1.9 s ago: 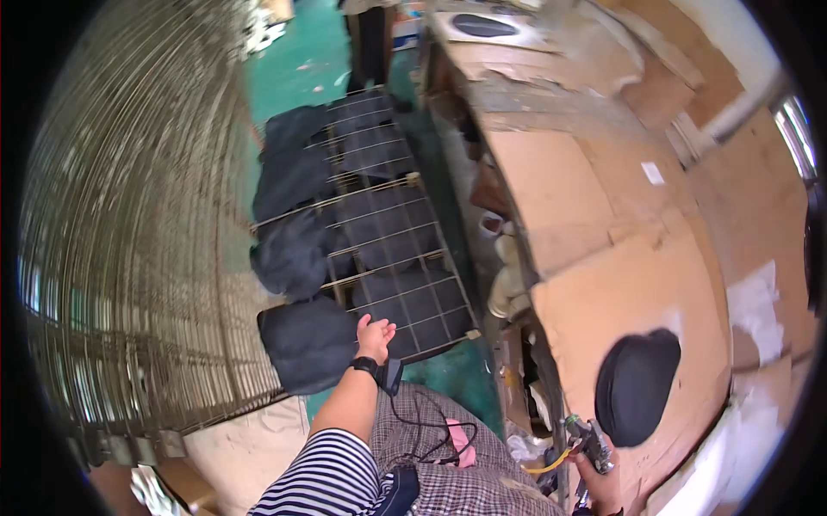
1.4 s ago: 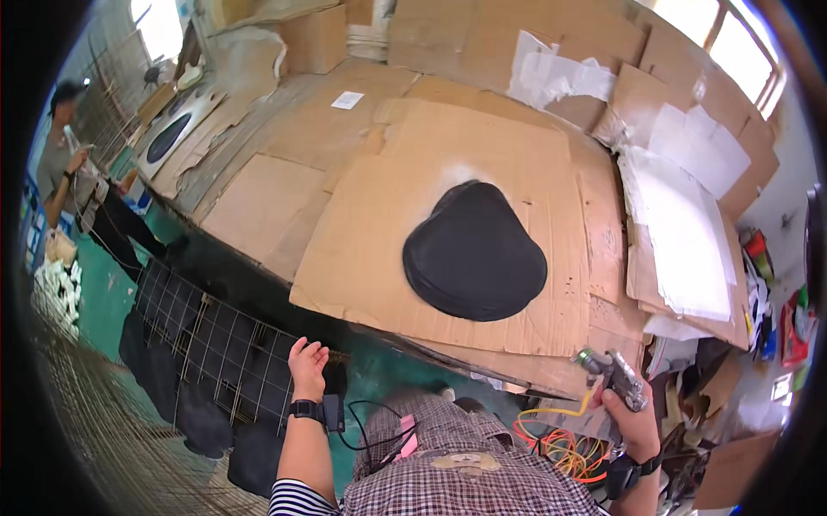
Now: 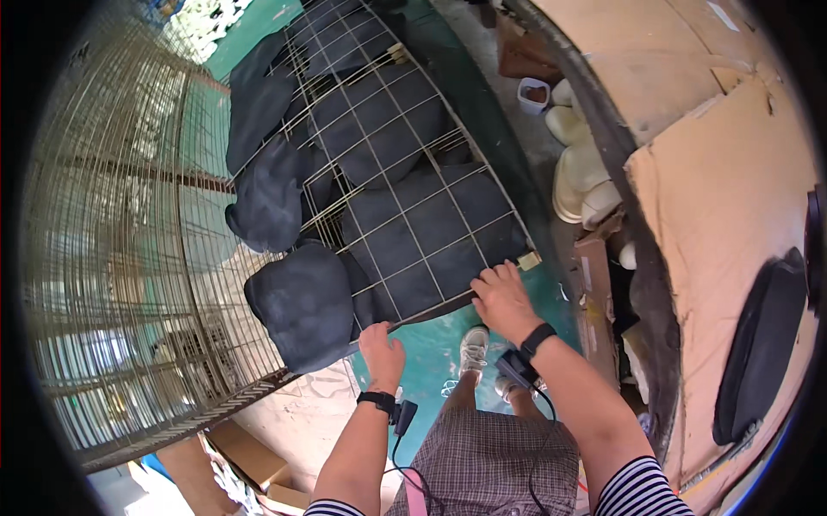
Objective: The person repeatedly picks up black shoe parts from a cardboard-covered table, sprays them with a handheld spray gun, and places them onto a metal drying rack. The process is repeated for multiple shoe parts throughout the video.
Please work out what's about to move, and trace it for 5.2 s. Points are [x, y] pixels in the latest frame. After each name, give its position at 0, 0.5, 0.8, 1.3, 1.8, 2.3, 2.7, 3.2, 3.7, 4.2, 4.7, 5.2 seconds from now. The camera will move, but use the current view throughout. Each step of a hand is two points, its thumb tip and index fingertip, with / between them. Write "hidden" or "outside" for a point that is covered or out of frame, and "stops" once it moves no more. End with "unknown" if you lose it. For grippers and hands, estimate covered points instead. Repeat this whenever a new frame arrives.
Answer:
metal spray gun: hidden hidden hidden [778, 387] [756, 385] hidden hidden hidden hidden hidden hidden hidden
wire grid drying rack: [368, 181] [365, 182] [363, 178] [332, 120] stops
black fabric shoe part: [762, 346] [762, 346] [762, 346] [762, 346] [762, 346] [762, 346] [762, 346] [762, 346] [762, 346] [762, 346] [762, 346] [759, 269]
left hand: [392, 339]/[386, 324] [392, 345]/[386, 330] [398, 345]/[388, 328] [350, 326]/[336, 303] [446, 253]/[443, 222] [498, 197]/[504, 167] [531, 152]/[539, 129] [508, 165]/[517, 147] [515, 180]/[525, 162] [538, 199]/[548, 182] [616, 143]/[617, 140] [705, 185]/[705, 172]
right hand: [480, 302]/[476, 287] [485, 304]/[478, 289] [487, 305]/[479, 287] [721, 399]/[747, 368] [714, 400]/[744, 388] unknown

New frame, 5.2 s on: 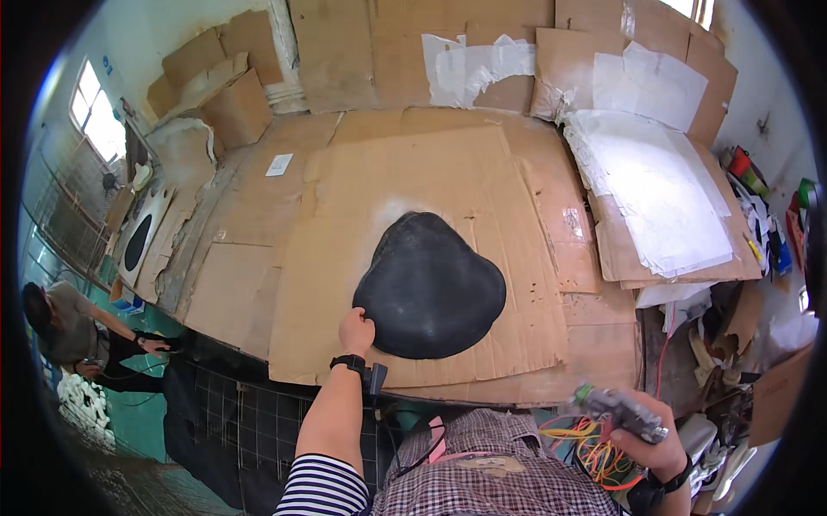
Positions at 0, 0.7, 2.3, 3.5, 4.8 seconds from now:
metal spray gun: [625, 413] [643, 369] [475, 403] [489, 417] [483, 417]
black fabric shoe part: [429, 288] [429, 288] [257, 478] [323, 452] [354, 450]
left hand: [366, 320]/[363, 313] [375, 314]/[373, 310] [271, 482]/[254, 477] [364, 478]/[353, 485] [383, 485]/[380, 484]
right hand: [616, 432]/[617, 398] [633, 396]/[632, 360] [498, 415]/[474, 390] [510, 428]/[486, 401] [499, 426]/[476, 401]

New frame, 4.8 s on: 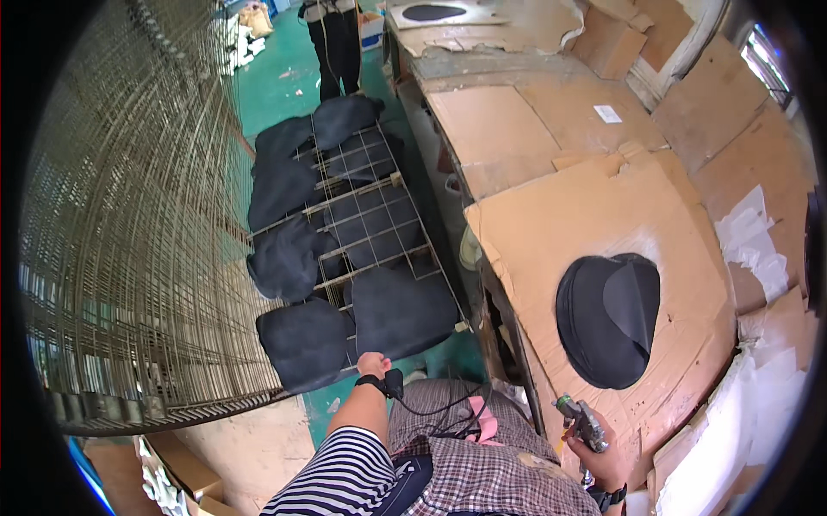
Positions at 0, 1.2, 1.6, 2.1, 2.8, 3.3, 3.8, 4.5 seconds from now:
metal spray gun: [584, 424] [579, 418] [601, 429] [611, 487] [616, 511] outside [631, 512] [638, 506]
black fabric shoe part: [402, 311] [391, 264] stops
black fabric shoe part: [609, 319] [609, 319] [609, 319] [609, 319] [623, 318] [628, 321] [638, 321] [638, 321]
left hand: [380, 354]/[377, 350] [433, 303]/[434, 296] [420, 306]/[422, 305] [462, 277]/[466, 273] [546, 339]/[566, 321] [546, 337]/[562, 322] [506, 288]/[508, 278] [509, 270]/[511, 261]
right hand: [568, 439]/[579, 409] [565, 434]/[568, 426] [588, 438]/[600, 421] [597, 491]/[616, 476] [603, 512]/[621, 497] outside/[629, 509] [619, 514]/[634, 499] [629, 505]/[643, 491]

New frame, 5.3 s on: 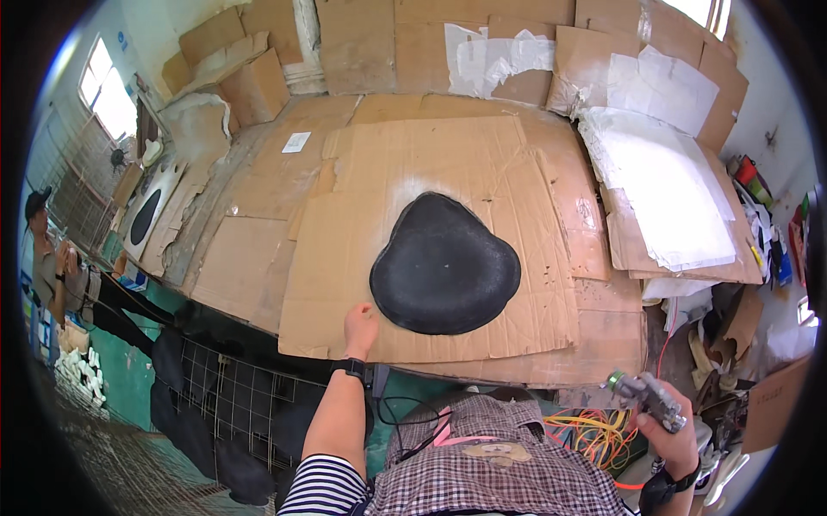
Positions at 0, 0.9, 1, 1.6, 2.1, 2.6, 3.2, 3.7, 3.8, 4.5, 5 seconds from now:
metal spray gun: [650, 400] [646, 361] [654, 353] [641, 344] [627, 328] [589, 330] [557, 298] hidden hidden hidden hidden
black fabric shoe part: [445, 267] [450, 261] [451, 260] [449, 262] [452, 228] [405, 148] [295, 222] [210, 363] [214, 377] [233, 397] [247, 394]
black fabric shoe part: hidden hidden hidden hidden [467, 244] [467, 244] [467, 244] [347, 239] [326, 246] [250, 334] [247, 304]
left hand: [373, 315]/[369, 307] [382, 300]/[380, 298] [384, 298]/[383, 297] [392, 312]/[376, 304] [419, 236]/[407, 225] [389, 130]/[383, 118] [249, 214]/[241, 177] [176, 376]/[157, 352] [184, 389]/[171, 377] [252, 396]/[253, 398] [305, 349]/[315, 351]
right hand: [638, 415]/[640, 379] [637, 386]/[633, 355] [643, 377]/[639, 351] [638, 364]/[628, 338] [621, 347]/[616, 326] [581, 349]/[578, 322] [498, 297]/[508, 259] [410, 258]/[420, 242] [406, 254]/[409, 237] [354, 275]/[346, 256] [350, 287]/[349, 260]

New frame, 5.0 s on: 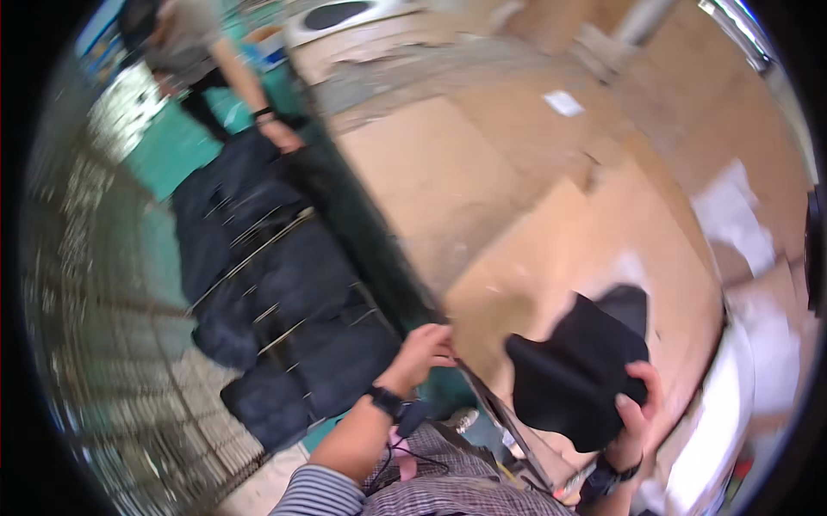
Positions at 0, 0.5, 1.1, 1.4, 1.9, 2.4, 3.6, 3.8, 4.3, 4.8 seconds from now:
metal spray gun: hidden hidden [607, 443] [613, 445] [616, 448] [607, 446] outside outside outside outside
black fabric shoe part: [575, 374] hidden [658, 403] [650, 393] [660, 390] [657, 386] [628, 396] stops
left hand: [447, 327]/[451, 333] [541, 362]/[557, 357] [560, 355]/[565, 322] [562, 351]/[570, 327] [557, 332]/[555, 313] [571, 355]/[579, 333] [464, 339]/[464, 336] [467, 347]/[467, 342] [468, 357]/[467, 351] [462, 358]/[464, 354]
right hand: [624, 404]/[633, 369] [682, 405]/[691, 378] [599, 440]/[614, 431] [593, 450]/[610, 442] [588, 418]/[604, 402] [587, 456]/[611, 439] outside outside outside outside

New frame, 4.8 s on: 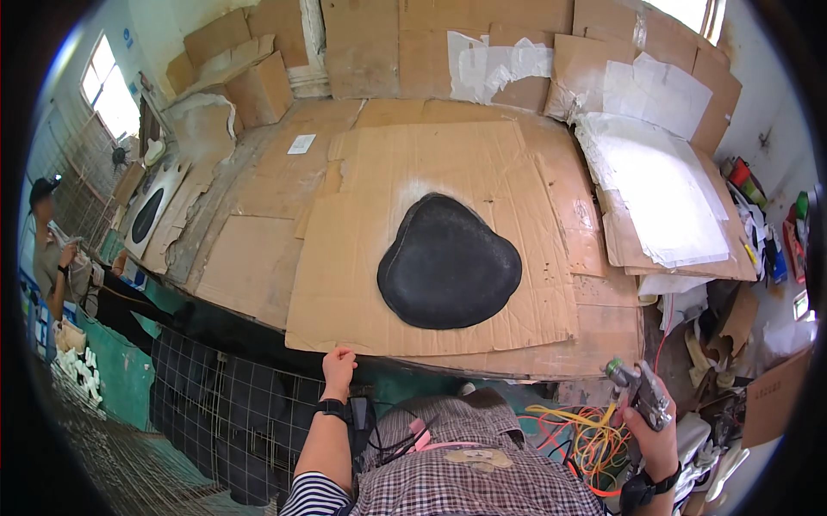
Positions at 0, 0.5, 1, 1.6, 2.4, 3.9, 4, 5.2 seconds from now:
metal spray gun: [642, 392] [640, 366] [634, 379] [643, 348] [657, 368] [505, 352] [496, 359] [582, 329]
black fabric shoe part: [450, 264] [450, 264] [453, 260] [453, 261] [451, 263] [260, 392] [255, 408] [291, 500]
left hand: [352, 354]/[353, 351] [373, 338]/[373, 335] [392, 310]/[390, 305] [393, 303]/[391, 301] [400, 305]/[400, 306] [239, 397]/[221, 372] [231, 408]/[213, 384] [277, 414]/[281, 414]
right hand: [627, 409]/[637, 371] [623, 386]/[633, 344] [625, 398]/[625, 362] [633, 369]/[632, 332] [647, 388]/[648, 352] [514, 380]/[487, 347] [507, 385]/[479, 351] [573, 357]/[571, 313]

